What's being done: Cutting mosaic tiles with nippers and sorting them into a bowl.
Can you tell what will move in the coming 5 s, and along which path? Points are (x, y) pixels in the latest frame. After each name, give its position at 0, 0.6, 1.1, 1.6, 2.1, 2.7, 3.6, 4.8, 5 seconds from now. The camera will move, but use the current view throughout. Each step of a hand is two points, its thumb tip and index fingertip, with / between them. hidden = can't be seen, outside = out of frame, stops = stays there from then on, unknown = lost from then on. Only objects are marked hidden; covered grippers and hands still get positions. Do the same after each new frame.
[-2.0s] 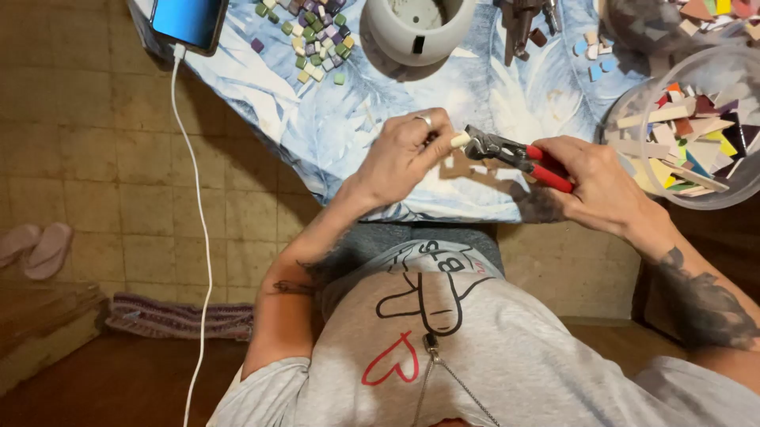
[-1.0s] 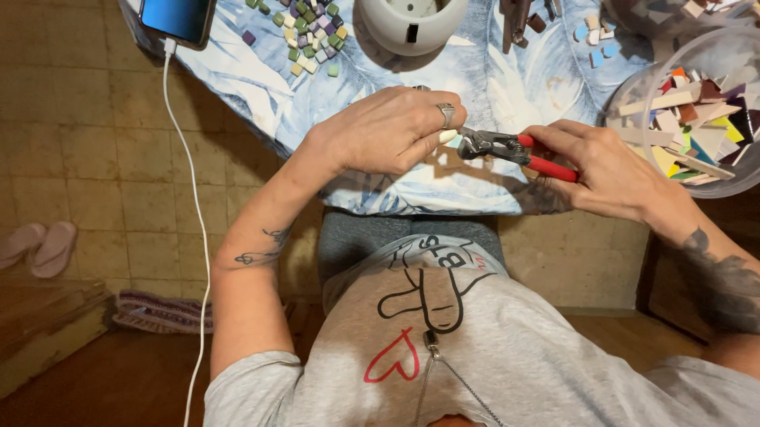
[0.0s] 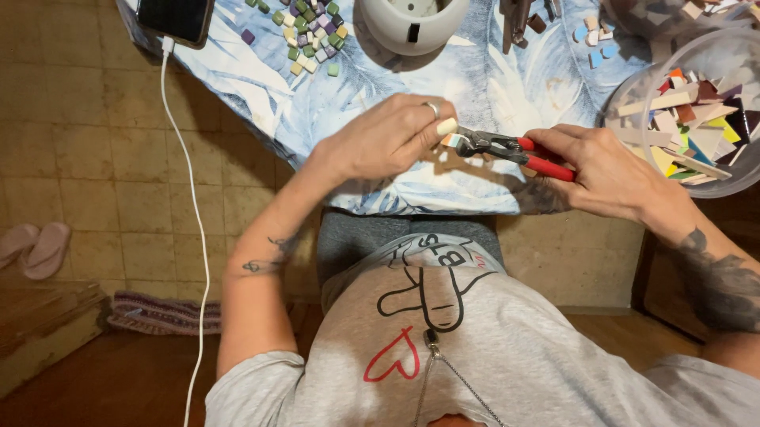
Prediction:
red-handled tile nippers: (511, 149) (512, 148) (511, 146) (532, 132) (582, 108) (583, 89) (544, 121) (508, 134) (506, 134)
small light blue tile piece: (452, 141) (457, 139) (455, 138) (462, 125) (468, 112) (481, 115) hidden (457, 113) (455, 114)
left hand: (450, 127)/(431, 144) (448, 132)/(440, 148) (448, 131)/(442, 145) (454, 135)/(448, 139) (457, 105)/(468, 97) (471, 109)/(479, 87) (467, 111)/(461, 135) (447, 105)/(437, 124) (445, 105)/(438, 121)
right hand: (529, 171)/(523, 143) (530, 170)/(526, 144) (537, 167)/(528, 131) (532, 167)/(525, 136) (553, 138)/(526, 112) (494, 137)/(520, 97) (539, 155)/(541, 121) (533, 160)/(521, 117) (528, 159)/(519, 124)

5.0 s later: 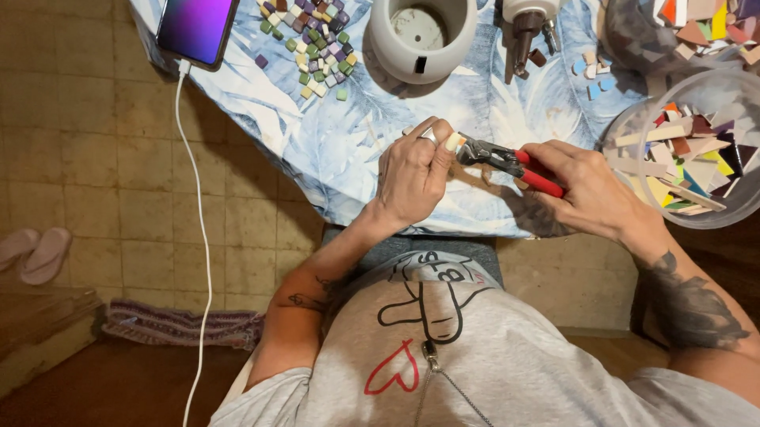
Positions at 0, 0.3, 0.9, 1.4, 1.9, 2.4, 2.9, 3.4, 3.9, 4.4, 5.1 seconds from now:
small light blue tile piece: (458, 145) (460, 146) (461, 147) (459, 155) (463, 169) (462, 170) stops
left hand: (449, 137)/(442, 150) (449, 143)/(438, 166) (451, 142)/(445, 154) (445, 138)/(437, 148) (458, 157)/(449, 163) (459, 161)/(451, 171) (455, 165)/(447, 170) stops
right hand: (528, 187)/(520, 153) (529, 188)/(520, 154) (531, 190)/(520, 156) (562, 182)/(550, 149) (569, 192)/(554, 156) (544, 191)/(533, 165) (544, 194)/(528, 153) (548, 199)/(527, 161) (541, 192)/(527, 155) (539, 194)/(525, 165) (538, 197)/(522, 162)

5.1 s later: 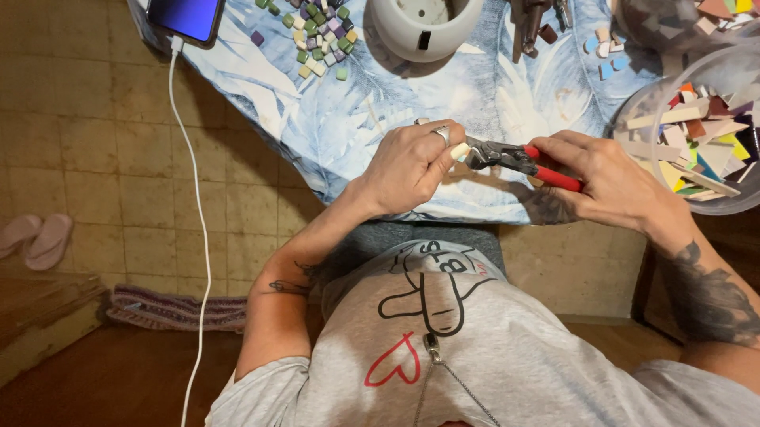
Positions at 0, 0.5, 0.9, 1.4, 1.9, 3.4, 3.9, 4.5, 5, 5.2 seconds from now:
red-handled tile nippers: (520, 159) (520, 160) (519, 162) (520, 163) (527, 149) (573, 152) (718, 266) outside outside outside
small light blue tile piece: (463, 157) (462, 158) (463, 160) (462, 159) (455, 151) hidden (379, 114) stops
left hand: (459, 151)/(452, 155) (461, 150)/(451, 159) (460, 153)/(452, 159) (459, 151)/(448, 160) (452, 143)/(449, 160) (417, 145)/(388, 131) (538, 186)/(527, 119) (657, 207)/(708, 191) (723, 94)/(696, 105) (718, 98)/(708, 94)
right hand: (545, 182)/(529, 146) (541, 184)/(528, 145) (541, 185)/(527, 150) (539, 181)/(534, 162) (553, 180)/(540, 140) (561, 178)/(568, 145) (671, 265)/(648, 235) outside outside outside

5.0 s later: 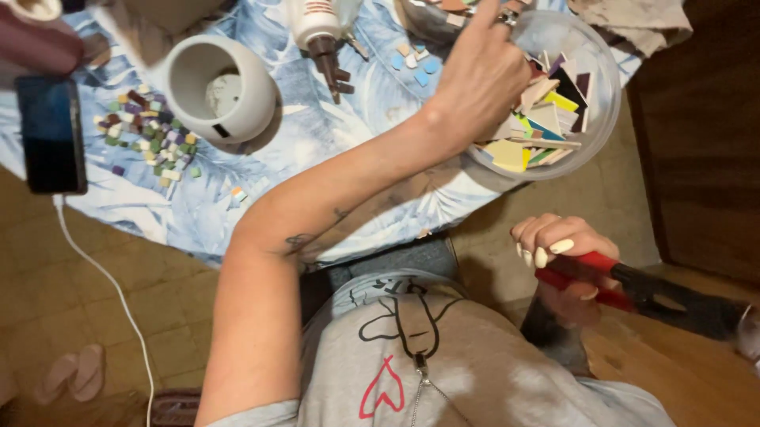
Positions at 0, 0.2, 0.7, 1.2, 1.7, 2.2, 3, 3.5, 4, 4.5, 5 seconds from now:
red-handled tile nippers: (639, 292) (639, 288) (586, 280) (566, 276) (480, 143) (340, 73) (343, 92) (341, 96) (349, 93) (348, 99) (354, 101)
small red tile piece: hidden hidden hidden hidden (298, 166) (189, 159) (245, 132) (253, 135) (249, 138) (259, 144) (255, 152)
left hand: (508, 71)/(495, 87) (518, 71)/(514, 68) (531, 78)/(517, 82) (532, 73)/(526, 86) (295, 170)/(298, 153) (184, 153)/(148, 129) (239, 130)/(217, 110) (251, 128)/(224, 109) (231, 142)/(250, 148) (243, 143)/(256, 156) (238, 150)/(251, 172)
right hand: (588, 294)/(556, 251) (585, 291)/(557, 249) (558, 292)/(527, 246) (542, 291)/(510, 243) (464, 167)/(466, 157) (374, 90)/(342, 47) (385, 110)/(347, 52) (376, 110)/(348, 71) (388, 103)/(362, 71) (383, 113)/(353, 75) (386, 110)/(364, 82)

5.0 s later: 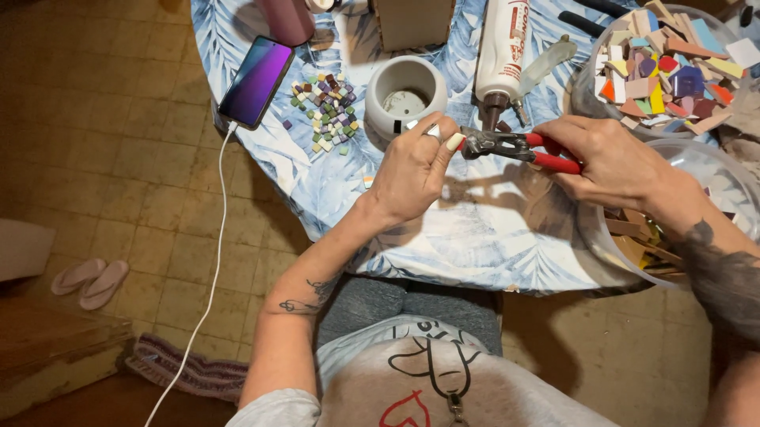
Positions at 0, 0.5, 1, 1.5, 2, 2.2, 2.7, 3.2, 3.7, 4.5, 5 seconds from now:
red-handled tile nippers: (519, 147) (515, 147) (518, 148) (520, 149) (511, 151) (511, 151) (510, 151) (512, 157) (524, 130) (512, 136) (512, 137)
small red tile piece: (461, 145) (459, 146) (457, 148) (456, 150) (454, 152) (454, 153) (454, 153) (451, 158) (445, 152) (447, 155) (443, 159)
left hand: (456, 136)/(439, 159) (452, 140)/(438, 163) (456, 142)/(437, 168) (452, 143)/(444, 163) (449, 144)/(439, 159) (448, 145)/(431, 167) (448, 146)/(431, 168) (447, 151)/(423, 178) (436, 144)/(450, 167) (449, 160)/(458, 154) (449, 162)/(448, 166)
right hand: (546, 164)/(534, 137) (545, 173)/(529, 125) (547, 169)/(531, 133) (550, 164)/(544, 152) (547, 172)/(521, 132) (544, 173)/(521, 133) (543, 176)/(521, 134) (534, 170)/(527, 151) (536, 154)/(529, 132) (526, 159)/(520, 135) (530, 161)/(521, 133)

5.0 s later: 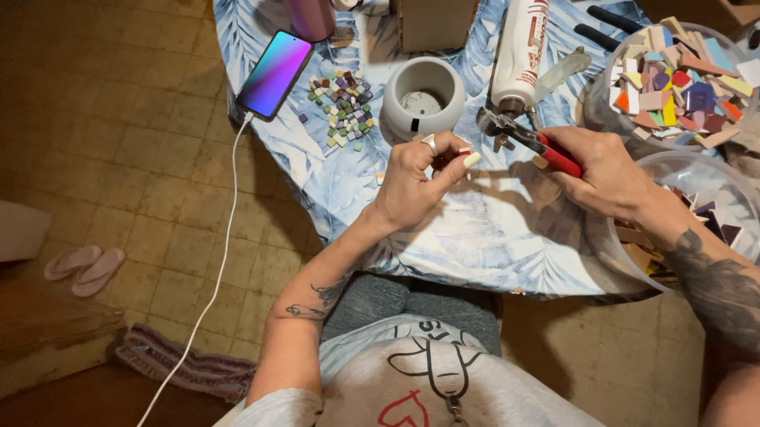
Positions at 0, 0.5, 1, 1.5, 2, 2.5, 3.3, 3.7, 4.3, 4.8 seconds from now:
red-handled tile nippers: (528, 140) (528, 139) (564, 164) (576, 143) (558, 164) (527, 146) (520, 157) stops
small red tile piece: (465, 154) (473, 156) (487, 154) (500, 151) (487, 153) (464, 139) (470, 148) stops
left hand: (472, 158)/(469, 162) (466, 161)/(480, 145) (484, 154)/(481, 165) (502, 153)/(489, 172) (486, 138)/(473, 158) (464, 129)/(449, 144) (464, 140)/(456, 149) (467, 143)/(455, 152) (467, 141)/(446, 164) (466, 144)/(447, 165)
right hand: (545, 164)/(537, 137) (544, 164)/(537, 138) (563, 192)/(540, 184) (568, 189)/(538, 166) (559, 202)/(598, 190) (549, 167)/(540, 136) (537, 175)/(528, 146) (539, 175)/(530, 151) (540, 177)/(530, 147) (541, 176)/(528, 143)

